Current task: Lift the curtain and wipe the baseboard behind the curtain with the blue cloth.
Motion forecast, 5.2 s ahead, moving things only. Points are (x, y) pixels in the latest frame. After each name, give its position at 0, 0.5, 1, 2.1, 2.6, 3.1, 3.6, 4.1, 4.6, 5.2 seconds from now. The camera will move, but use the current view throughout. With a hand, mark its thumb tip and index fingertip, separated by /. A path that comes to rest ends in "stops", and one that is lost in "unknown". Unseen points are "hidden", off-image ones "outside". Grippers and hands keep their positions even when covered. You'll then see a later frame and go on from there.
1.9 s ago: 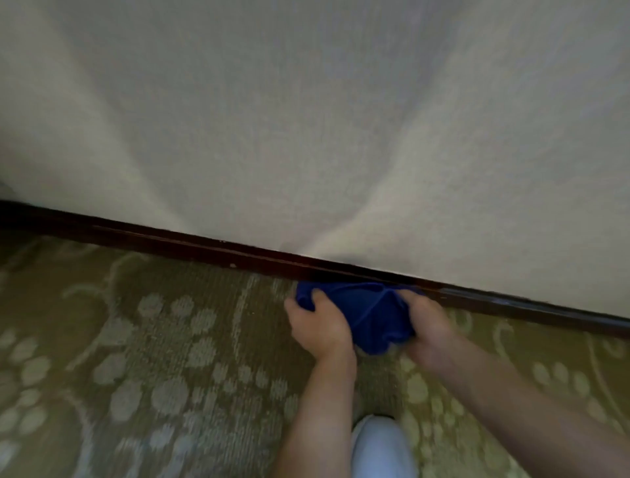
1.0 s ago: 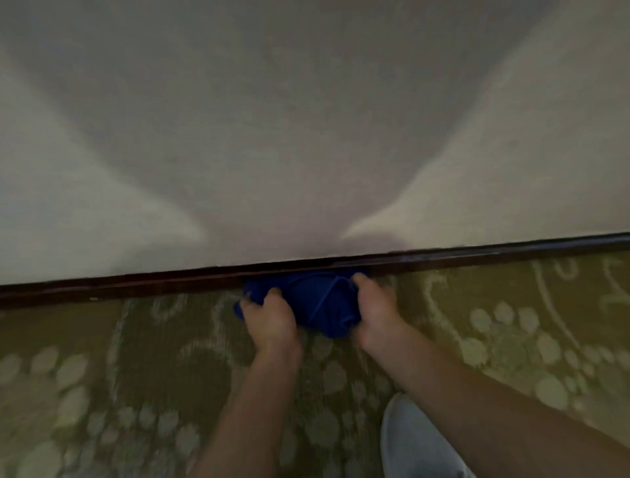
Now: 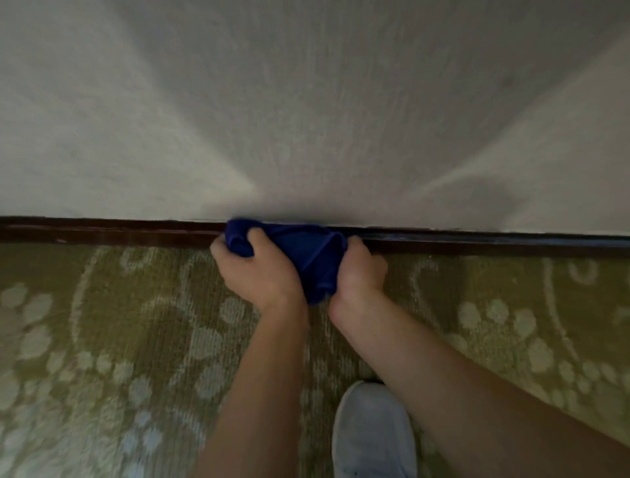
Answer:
blue cloth: (300, 252) (334, 260) (407, 261) (412, 269) (395, 278) (564, 331) (495, 272) (491, 273) (509, 263) (539, 267)
left hand: (248, 236)/(241, 232) (290, 245)/(276, 237) (369, 250)/(363, 235) (365, 260)/(367, 250) (353, 274)/(323, 267) (473, 304)/(453, 309) (425, 250)/(420, 279) (474, 242)/(474, 249) (488, 242)/(460, 237) (526, 250)/(518, 255)
right hand: (345, 245)/(349, 247) (375, 244)/(386, 249) (438, 242)/(442, 240) (468, 236)/(479, 238) (434, 250)/(432, 249) outside/(619, 295) (546, 245)/(527, 245) (518, 247)/(493, 248) (541, 253)/(532, 250) (567, 256)/(565, 247)

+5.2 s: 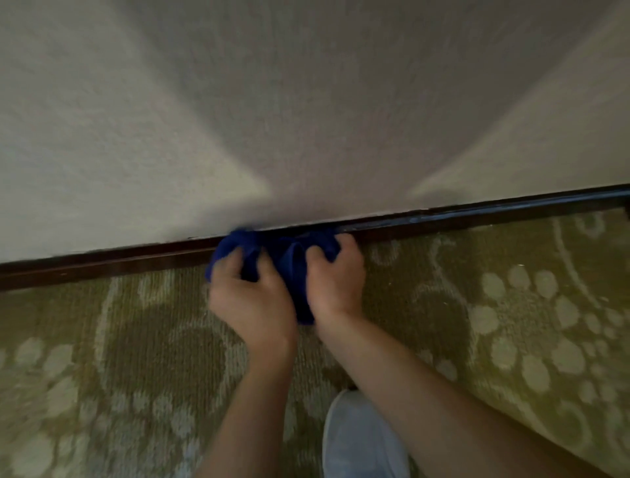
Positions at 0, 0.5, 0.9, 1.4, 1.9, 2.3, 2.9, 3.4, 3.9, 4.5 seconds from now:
blue cloth: (285, 262) (264, 269) (303, 261) (322, 258) (348, 254) (260, 269) (484, 336) (410, 247) (444, 242) (480, 249)
left hand: (261, 248)/(263, 253) (233, 264)/(245, 269) (259, 255)/(263, 254) (274, 248)/(273, 255) (308, 250)/(309, 248) (232, 250)/(219, 249) (422, 325)/(404, 308) (370, 227)/(347, 225) (418, 224)/(415, 232) (465, 228)/(458, 226)
right hand: (316, 246)/(319, 237) (291, 240)/(294, 234) (349, 226)/(361, 222) (370, 219)/(376, 224) (388, 214)/(394, 223) (296, 242)/(303, 245) (545, 303)/(537, 303) (445, 228)/(441, 229) (478, 222)/(473, 224) (506, 237)/(498, 236)

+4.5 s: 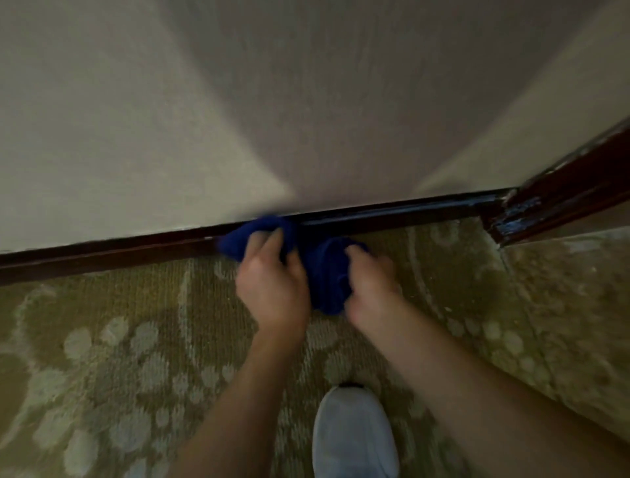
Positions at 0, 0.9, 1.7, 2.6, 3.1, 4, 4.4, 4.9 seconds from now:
blue cloth: (310, 263) (270, 265) (348, 243) (309, 284) (396, 265) (415, 237) (376, 245) (408, 241)
left hand: (281, 243)/(279, 241) (237, 265)/(224, 262) (305, 256)/(304, 245) (274, 289)/(270, 289) (356, 247)/(332, 251) (382, 234)/(365, 230) (342, 244)/(327, 239) (386, 241)/(369, 236)
right hand: (340, 250)/(344, 249) (295, 229)/(298, 224) (391, 209)/(399, 207) (340, 258)/(341, 252) (440, 240)/(427, 236) (459, 198)/(460, 202) (417, 208)/(419, 206) (457, 205)/(460, 205)

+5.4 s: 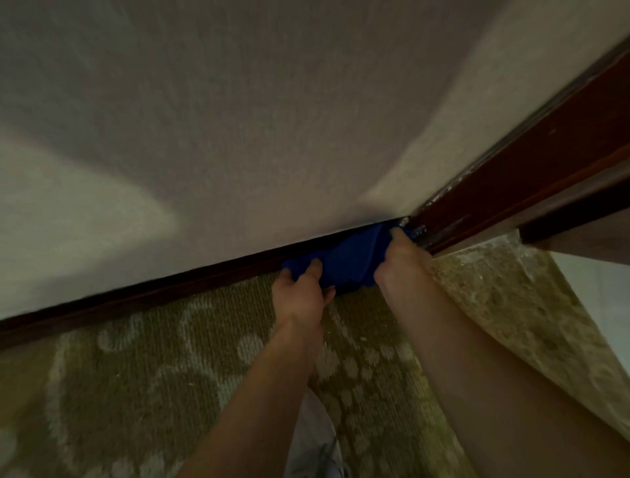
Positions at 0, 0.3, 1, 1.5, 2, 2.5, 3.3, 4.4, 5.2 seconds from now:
blue cloth: (348, 259) (347, 257) (315, 269) (307, 285) (393, 273) (398, 272) (403, 285) (447, 266) (353, 258)
left hand: (319, 259)/(294, 260) (317, 262)/(292, 262) (280, 274)/(257, 265) (281, 281)/(262, 271) (404, 241)/(387, 232) (401, 244)/(406, 259) (403, 257)/(384, 255) (448, 230)/(435, 214) (321, 277)/(325, 267)
right hand: (380, 225)/(387, 237) (387, 231)/(389, 239) (352, 234)/(363, 243) (351, 259)/(353, 274) (396, 300)/(386, 298) (405, 298)/(388, 296) (419, 317)/(410, 312) (467, 288)/(456, 286) (381, 230)/(388, 222)

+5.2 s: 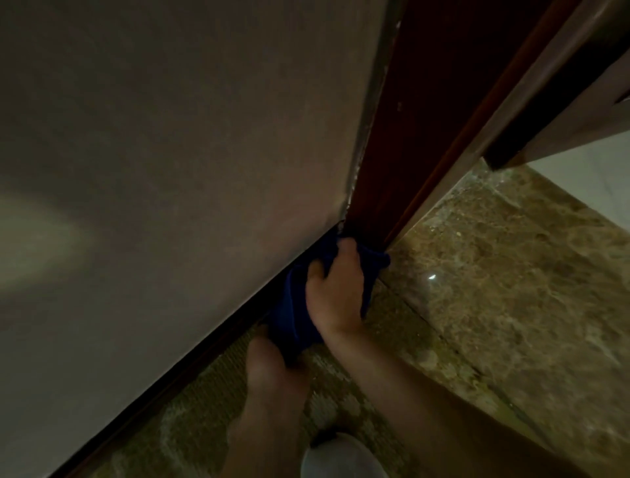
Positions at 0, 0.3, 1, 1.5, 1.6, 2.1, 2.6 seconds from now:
blue cloth: (303, 296) (288, 322) (205, 371) (216, 441) outside outside outside
left hand: (279, 332)/(284, 312) (267, 320)/(274, 307) (160, 371)/(150, 351) (164, 471)/(170, 444) outside outside outside
right hand: (316, 255)/(322, 241) (307, 271)/(308, 257) (229, 307)/(240, 280) (211, 400)/(226, 369) (209, 424)/(206, 411) (173, 450)/(177, 428) (202, 430)/(197, 419)

